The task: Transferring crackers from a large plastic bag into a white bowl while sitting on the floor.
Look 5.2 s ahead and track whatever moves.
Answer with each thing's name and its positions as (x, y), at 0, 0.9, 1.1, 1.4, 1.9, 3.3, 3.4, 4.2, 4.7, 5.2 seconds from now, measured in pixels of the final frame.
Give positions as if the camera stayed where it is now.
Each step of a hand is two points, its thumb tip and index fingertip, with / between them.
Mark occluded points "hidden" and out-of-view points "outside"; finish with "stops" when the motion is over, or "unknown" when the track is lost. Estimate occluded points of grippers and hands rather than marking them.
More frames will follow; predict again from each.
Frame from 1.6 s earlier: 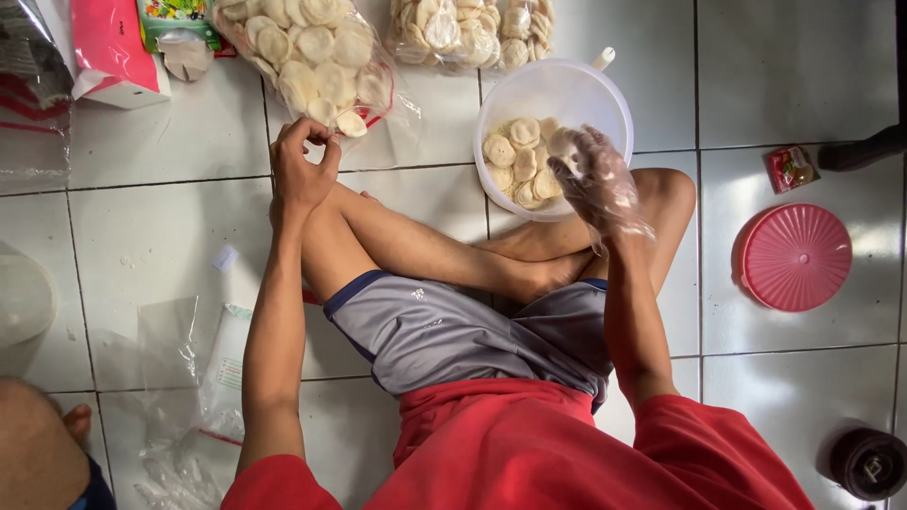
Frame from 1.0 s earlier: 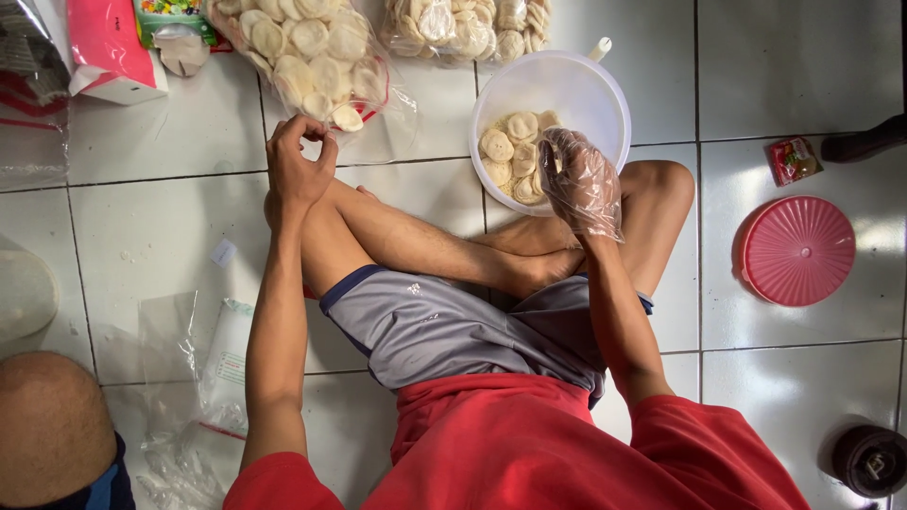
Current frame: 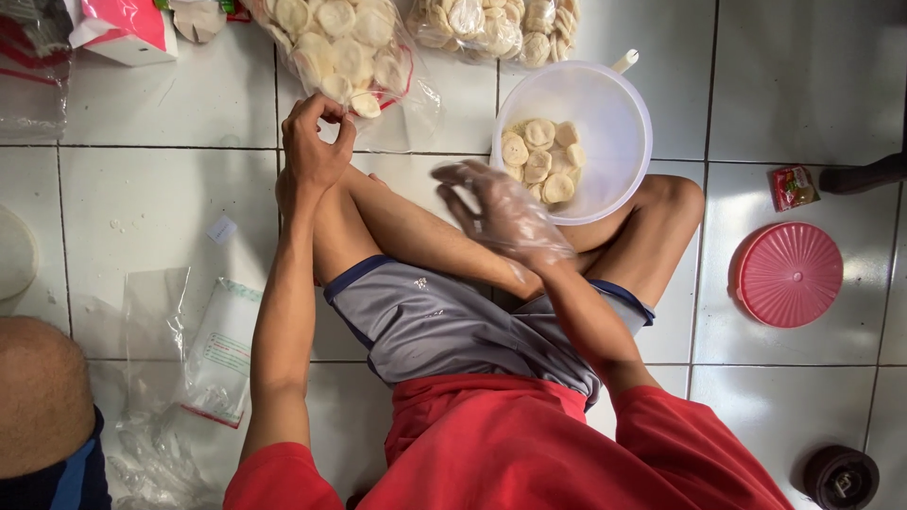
large clear plastic bag of crackers: (347, 51) (327, 58) (328, 57) (328, 52) (336, 41) (348, 43) (347, 43) (340, 49) (328, 57) (321, 59)
round pale crackers: (366, 105) (365, 109) (370, 108) (384, 107) (414, 164) (555, 170) (546, 172) hidden hidden hidden
right hand: (450, 191)/(436, 178) (367, 126)/(364, 115) (383, 127)/(377, 116) (383, 121)/(387, 122) (412, 181)/(414, 172) (563, 161)/(575, 151) (566, 161)/(578, 152) (461, 179)/(448, 159) (369, 124)/(375, 103) (385, 111)/(367, 101)

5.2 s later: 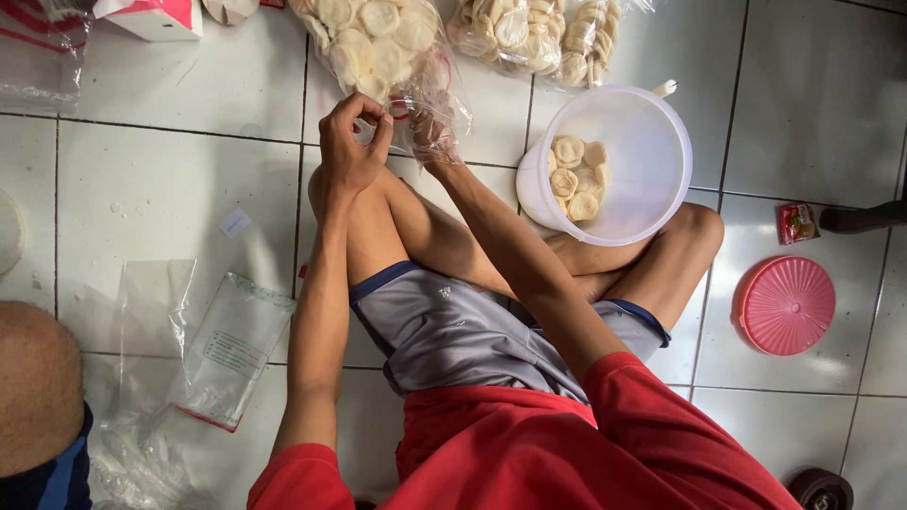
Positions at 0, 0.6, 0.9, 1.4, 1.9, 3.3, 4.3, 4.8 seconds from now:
large clear plastic bag of crackers: (380, 54) (381, 48) (385, 47) (388, 43) (399, 40) (405, 41) (386, 59) (383, 57)
round pale crackers: hidden (436, 75) (430, 119) (470, 192) (632, 196) (633, 190) hidden hidden
right hand: (422, 110)/(403, 99) (415, 117)/(419, 84) (411, 125)/(430, 103) (462, 207)/(470, 149) (621, 187)/(624, 184) (627, 179)/(626, 160) (438, 98)/(435, 94) (419, 97)/(411, 91)

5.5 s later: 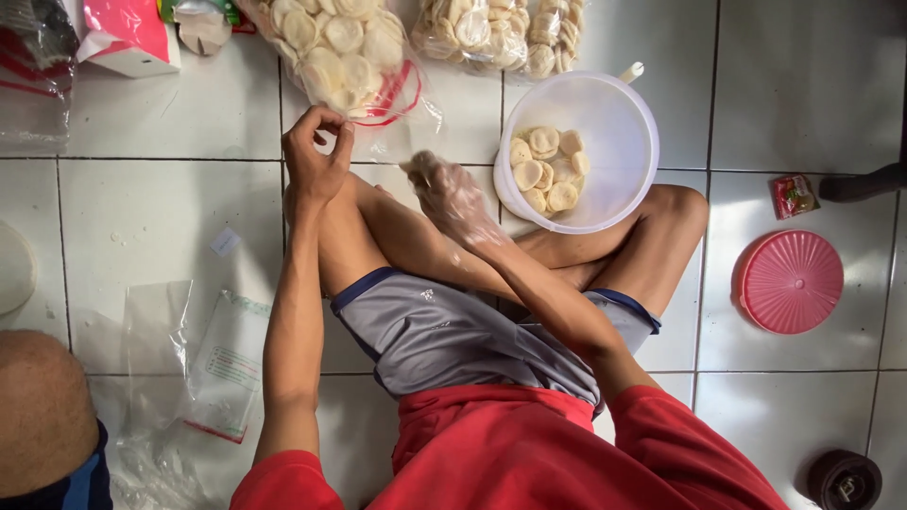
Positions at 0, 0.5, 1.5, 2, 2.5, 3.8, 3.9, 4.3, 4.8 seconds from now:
large clear plastic bag of crackers: (340, 54) (354, 48) (359, 52) (355, 67) (341, 80) (343, 64) (345, 61) (345, 50) (349, 49)
round pale crackers: (417, 171) (594, 141) (595, 151) hidden hidden hidden hidden hidden hidden
round pale cracker: hidden hidden hidden hidden hidden (428, 197) (447, 218) (577, 147) (569, 156)
right hand: (405, 175)/(412, 171) (597, 149)/(604, 126) (596, 141)/(606, 124) (544, 155)/(544, 139) (377, 154)/(370, 137) (434, 214)/(437, 201) (455, 231)/(454, 211) (577, 162)/(590, 151) (564, 166)/(568, 159)

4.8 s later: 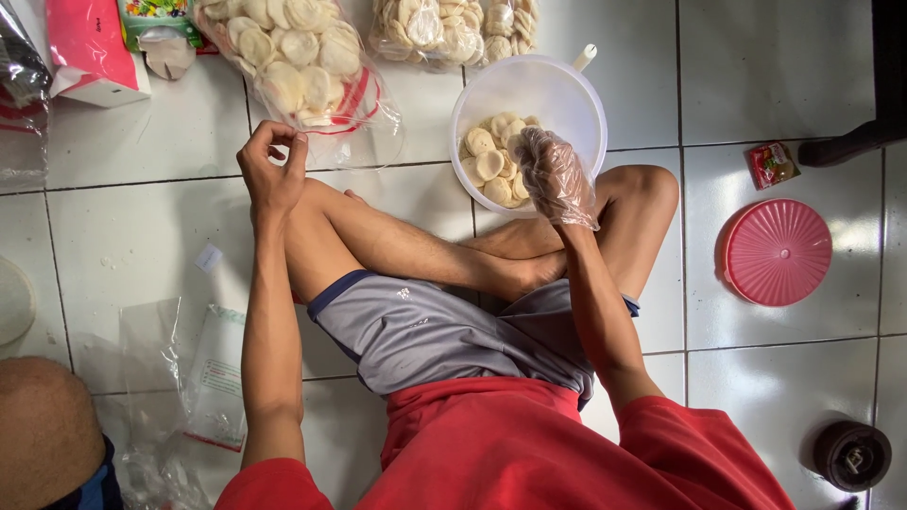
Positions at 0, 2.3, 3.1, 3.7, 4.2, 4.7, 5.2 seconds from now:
large clear plastic bag of crackers: (293, 60) (270, 68) (273, 60) (273, 59) (269, 59) (280, 61) (286, 61)
round pale crackers: hidden hidden hidden hidden (329, 99) (346, 144) (406, 169)
right hand: (514, 154)/(519, 146) (338, 117)/(337, 87) (347, 110)/(341, 85) (330, 112)/(333, 83) (338, 111)/(335, 85) (352, 153)/(350, 133) (404, 163)/(407, 164)

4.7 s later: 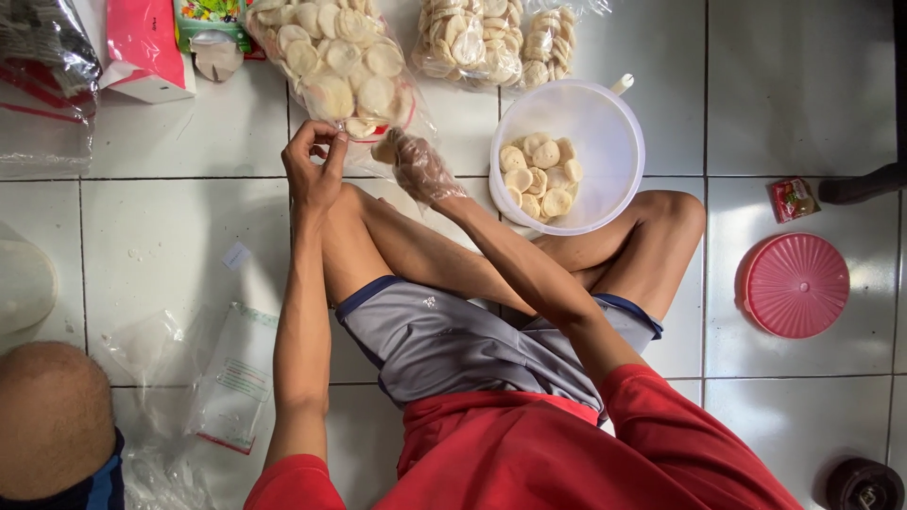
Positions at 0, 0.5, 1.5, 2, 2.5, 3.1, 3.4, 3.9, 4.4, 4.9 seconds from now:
large clear plastic bag of crackers: (340, 65) (345, 65) (354, 65) (350, 70) (345, 74) (336, 91) (333, 91) (327, 92) (329, 90) (337, 82)
round pale crackers: (384, 149) (453, 174) (570, 149) (559, 148) hidden hidden hidden hidden hidden hidden
right hand: (389, 158)/(388, 139) (452, 168)/(453, 169) (578, 154)/(583, 158) (572, 153)/(574, 155) (562, 154)/(565, 150) (404, 186)/(395, 178) (362, 150)/(355, 125) (356, 142)/(357, 114) (368, 142)/(369, 131) (401, 155)/(412, 151)

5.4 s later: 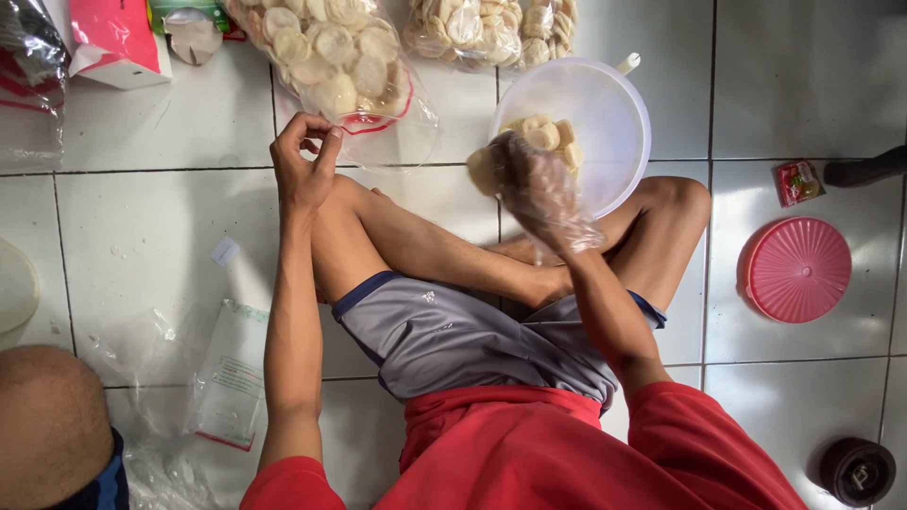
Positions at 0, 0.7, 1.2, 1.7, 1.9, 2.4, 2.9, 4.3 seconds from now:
large clear plastic bag of crackers: (332, 60) (345, 52) (342, 51) (340, 52) (341, 51) (341, 53) (340, 59) (314, 70)
round pale crackers: (486, 170) (564, 161) hidden hidden hidden hidden hidden hidden
right hand: (491, 168)/(494, 155) (555, 159)/(564, 159) (561, 174)/(574, 176) (544, 163)/(553, 151) (543, 161)/(554, 137) (543, 168)/(561, 137) (543, 165)/(558, 136) (385, 105)/(386, 95)

